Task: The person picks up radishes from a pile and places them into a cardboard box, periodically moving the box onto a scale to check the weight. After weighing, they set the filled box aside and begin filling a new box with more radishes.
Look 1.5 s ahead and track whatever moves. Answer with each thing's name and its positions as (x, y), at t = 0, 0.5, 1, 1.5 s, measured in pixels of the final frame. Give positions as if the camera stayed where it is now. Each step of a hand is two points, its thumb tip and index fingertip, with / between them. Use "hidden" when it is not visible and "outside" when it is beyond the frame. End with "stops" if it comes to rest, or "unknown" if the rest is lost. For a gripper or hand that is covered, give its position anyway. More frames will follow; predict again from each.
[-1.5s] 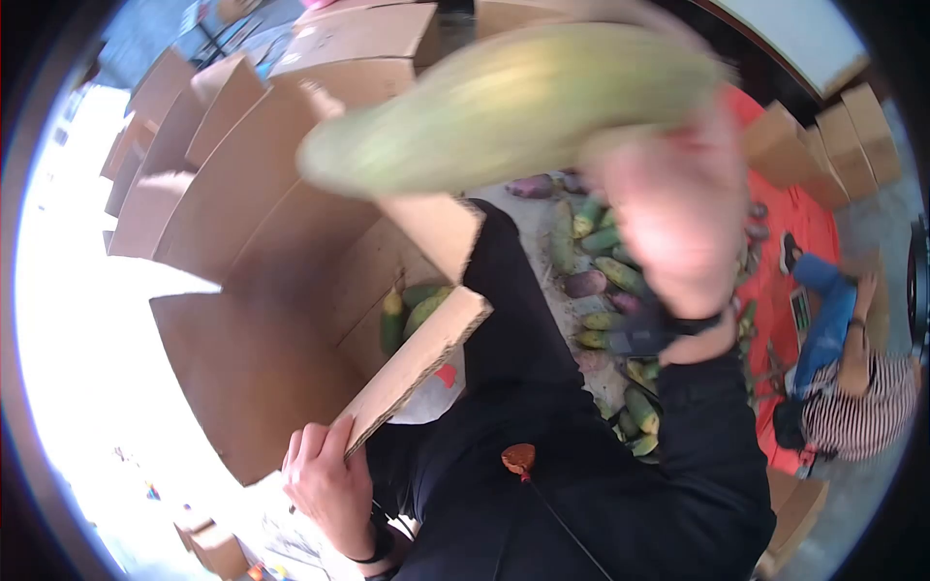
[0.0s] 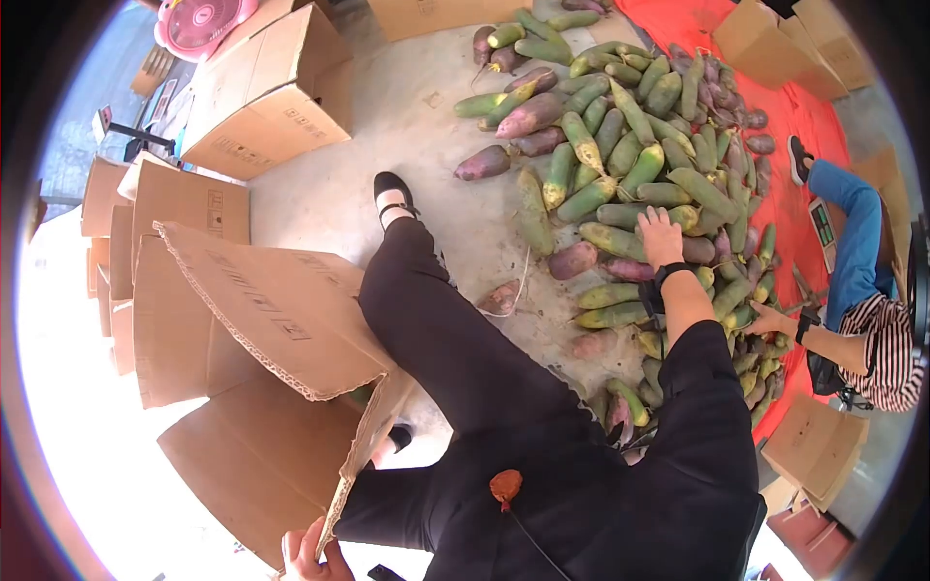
left hand: (331, 531)/(325, 521) (331, 529)/(318, 525) (327, 531)/(305, 528) (329, 536)/(313, 521)
right hand: (647, 232)/(643, 214) (631, 232)/(627, 225) (636, 221)/(632, 212) (658, 236)/(657, 232)

